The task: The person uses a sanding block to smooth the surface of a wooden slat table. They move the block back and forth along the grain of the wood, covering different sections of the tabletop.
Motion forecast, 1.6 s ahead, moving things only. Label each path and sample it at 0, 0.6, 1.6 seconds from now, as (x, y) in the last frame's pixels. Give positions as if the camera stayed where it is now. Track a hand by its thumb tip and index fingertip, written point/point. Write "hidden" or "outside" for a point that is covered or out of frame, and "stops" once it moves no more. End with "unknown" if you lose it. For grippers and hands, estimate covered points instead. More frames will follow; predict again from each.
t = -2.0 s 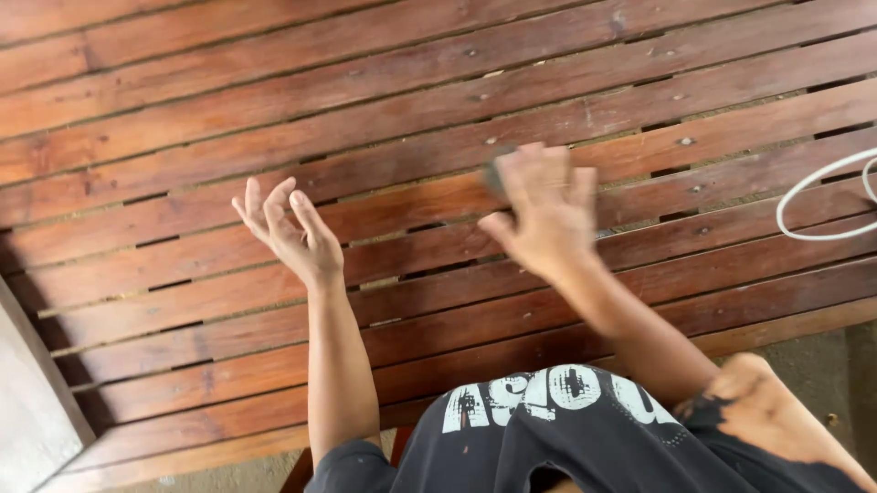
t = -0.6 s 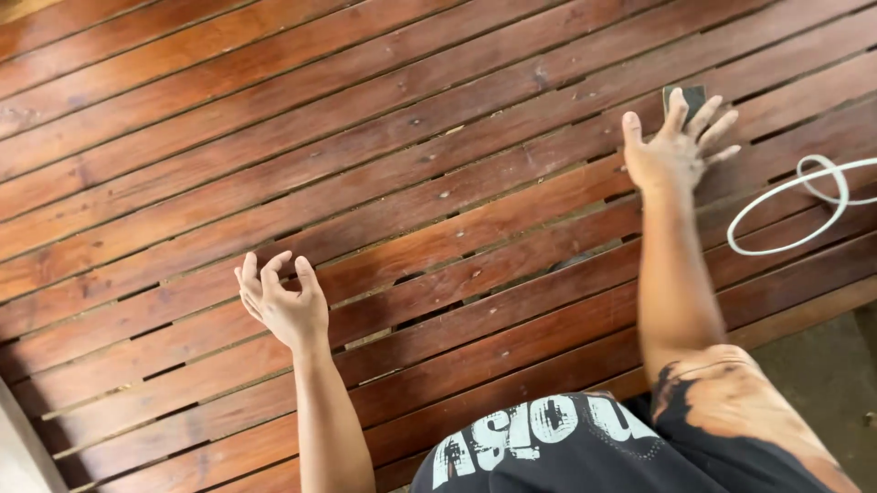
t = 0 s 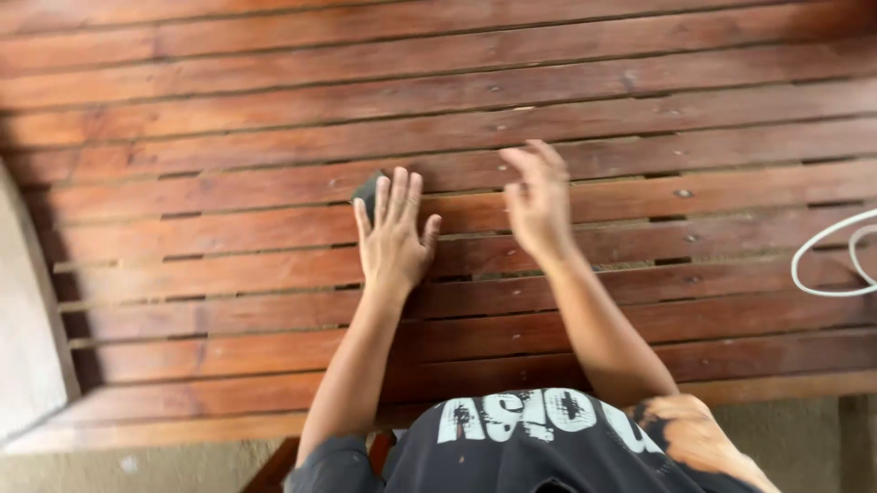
dark sanding block: (374, 196) (259, 215) (314, 191)
left hand: (428, 216)/(407, 176) (355, 203)/(276, 184) (401, 210)/(334, 167)
right hand: (512, 187)/(500, 156) (522, 198)/(512, 177) (523, 198)/(511, 183)

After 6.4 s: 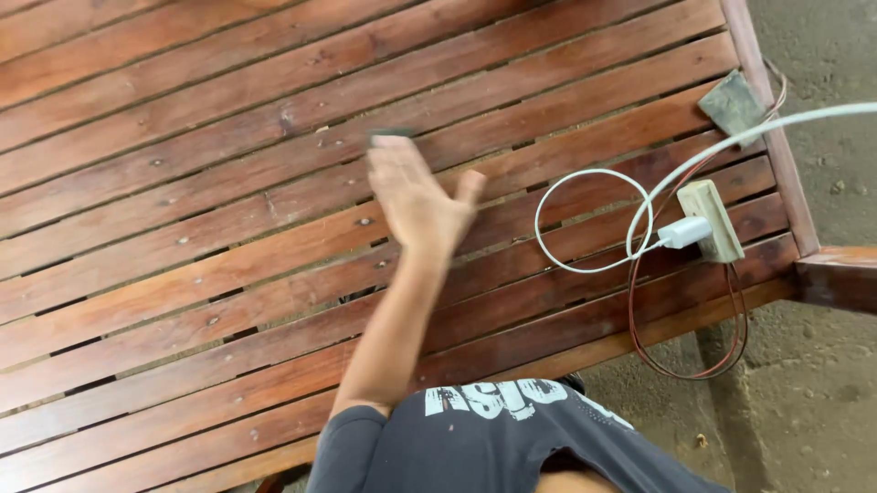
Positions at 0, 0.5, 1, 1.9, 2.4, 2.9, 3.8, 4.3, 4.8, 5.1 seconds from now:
dark sanding block: (392, 142) (520, 155) (375, 169) (458, 178) (459, 176) (458, 183) (520, 154) (581, 169) (611, 162) (671, 124)
worn grey sandpaper piece: (733, 108) (733, 108) (733, 108) (733, 108) (733, 108) (733, 108) (733, 108) (733, 108) (784, 105) (820, 118)
left hand: (474, 182)/(400, 142) (550, 212)/(519, 156) (436, 198)/(381, 166) (503, 226)/(467, 178) (502, 226)/(467, 177) (500, 233)/(464, 182) (566, 213)/(530, 153) (591, 246)/(588, 175) (598, 238)/(614, 172) (652, 200)/(677, 135)

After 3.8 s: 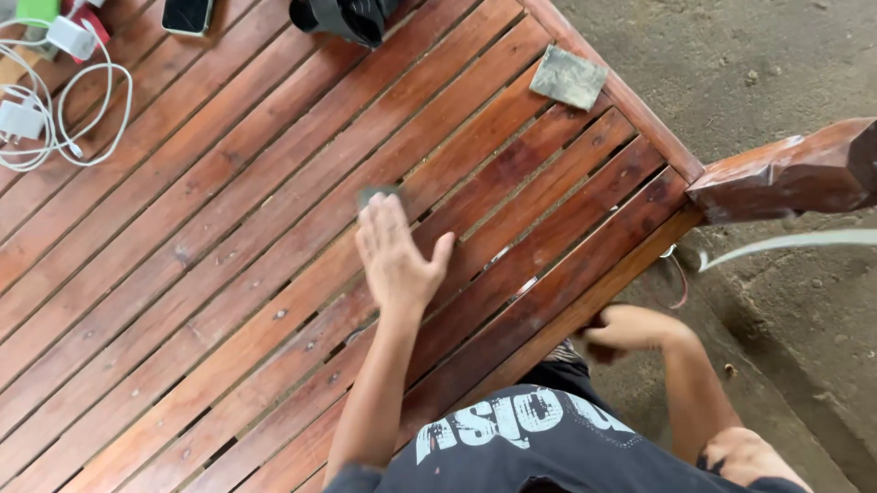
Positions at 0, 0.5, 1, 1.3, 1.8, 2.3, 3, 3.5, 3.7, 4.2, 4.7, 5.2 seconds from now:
dark sanding block: (380, 203) (442, 191) (467, 173) (504, 117) (559, 66) (548, 63) (500, 126) (496, 131) (541, 82) (409, 197) (476, 150) (466, 203)
worn grey sandpaper piece: (569, 77) (569, 77) (607, 50) (644, 48) (637, 54) (626, 58) hidden hidden hidden hidden hidden hidden
left hand: (448, 235)/(389, 198) (485, 254)/(450, 194) (487, 245)/(474, 180) (520, 190)/(516, 123) (571, 135)/(571, 65) (556, 130)/(559, 72) (512, 200)/(511, 130) (511, 206)/(505, 137) (556, 151)/(551, 84) (430, 256)/(416, 201) (495, 211)/(490, 151) (496, 262)/(488, 201)
right hand: (588, 338)/(594, 356) (554, 107)/(586, 48) (636, 50)/(649, 29) (673, 49)/(685, 31) (659, 58)/(667, 30) (650, 54)/(661, 32) (646, 56)/(661, 35) (640, 57)/(643, 40) (635, 57)/(634, 41) (633, 55)/(630, 44) (631, 57)/(629, 46) (626, 58)/(622, 47)

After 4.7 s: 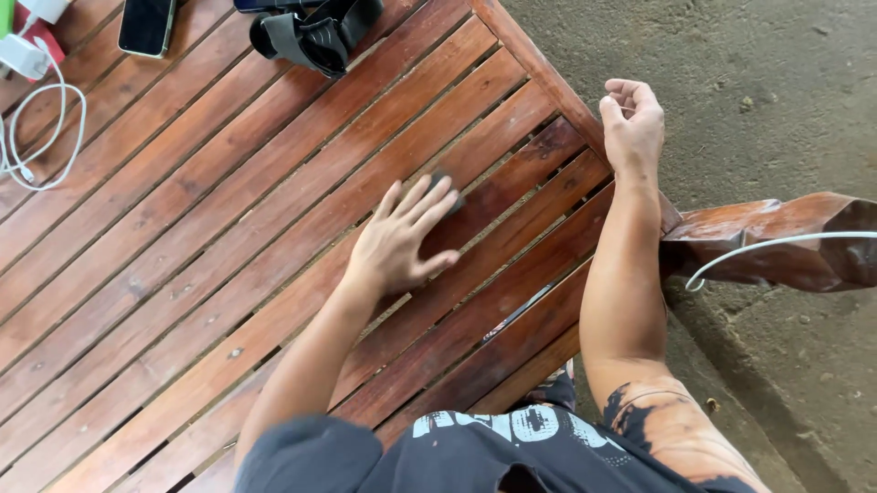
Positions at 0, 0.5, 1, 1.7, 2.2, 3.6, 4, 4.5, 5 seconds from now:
dark sanding block: (441, 192) (430, 246) (417, 274) hidden hidden hidden (415, 253) (516, 146) (490, 186)
left hand: (459, 256)/(456, 193) (458, 309)/(452, 244) (413, 322)/(365, 254) (319, 294)/(291, 259) (277, 286)/(221, 282) (284, 286)/(229, 278) stops
right hand: (609, 98)/(607, 86) (604, 99)/(601, 86) (407, 298)/(402, 246) (444, 259)/(463, 197) (468, 249)/(501, 200) (431, 239)/(429, 192) (374, 302)/(367, 252) (526, 131)/(524, 144) (474, 209)/(478, 181)

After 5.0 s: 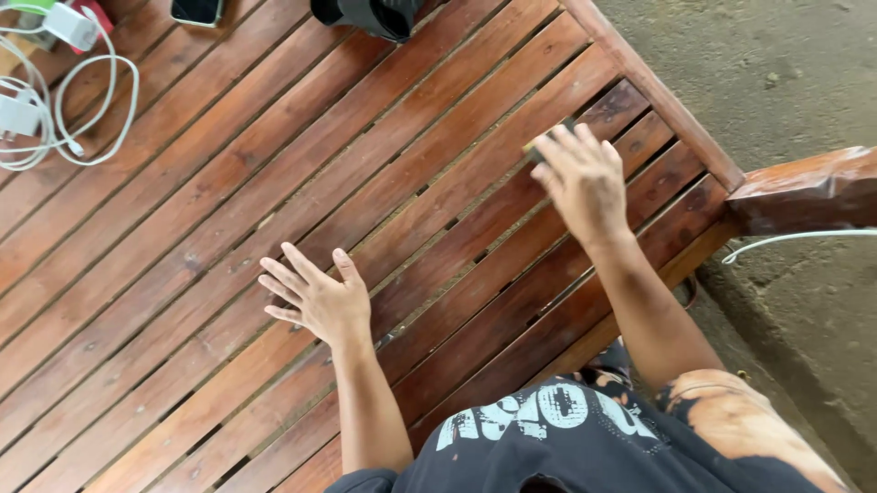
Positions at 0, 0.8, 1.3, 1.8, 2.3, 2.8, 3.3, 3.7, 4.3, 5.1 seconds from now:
dark sanding block: (551, 144) (499, 99) (379, 194) (382, 202) (498, 89) (538, 75) (578, 60) (570, 55) (557, 46) (349, 230)
left hand: (338, 255)/(285, 249) (338, 250)/(282, 244) (331, 247)/(276, 248) (323, 248)/(274, 247) (330, 249)/(288, 244) (333, 250)/(290, 245) (352, 248)/(304, 237) (358, 244)/(305, 235) (389, 256)/(355, 220) (307, 272)/(253, 274)
right hand: (534, 168)/(538, 139) (454, 146)/(477, 88) (371, 259)/(360, 190) (367, 270)/(354, 209) (467, 134)/(488, 75) (496, 72)/(542, 19) (544, 80)/(590, 37) (477, 240)/(472, 188) (523, 63)/(563, 15) (352, 289)/(319, 248)

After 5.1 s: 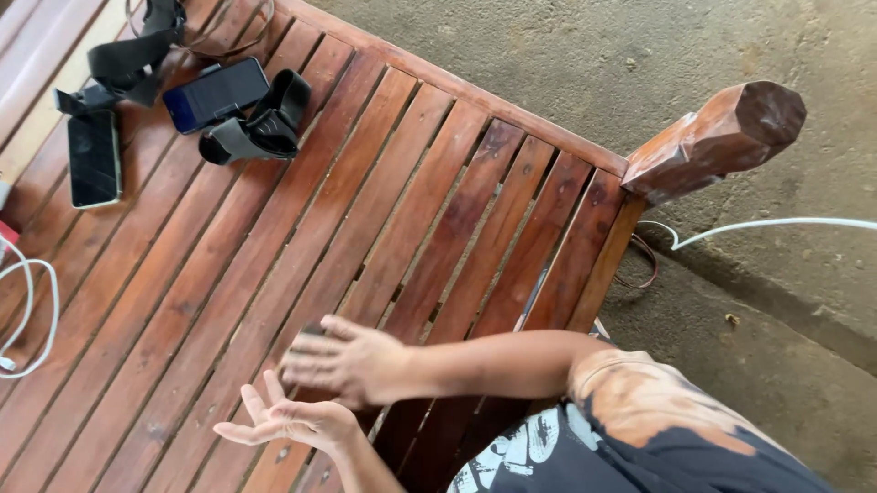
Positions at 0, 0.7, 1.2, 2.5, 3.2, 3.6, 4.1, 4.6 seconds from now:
dark sanding block: (310, 344) hidden hidden (429, 273) (441, 238) (484, 188) (458, 331) (457, 321)
left hand: (273, 409)/(222, 432) (280, 397)/(238, 396) (300, 391)/(293, 353) (347, 350)/(300, 344) (350, 354)/(302, 346) (390, 353)/(314, 339) (374, 351)/(312, 337) (370, 349)/(311, 337)
right hand: (331, 400)/(286, 374) (384, 227)/(383, 170) (381, 306)/(363, 256) (444, 332)/(422, 279) (437, 299)/(428, 241) (468, 235)/(470, 183) (462, 395)/(441, 336) (471, 372)/(450, 328)

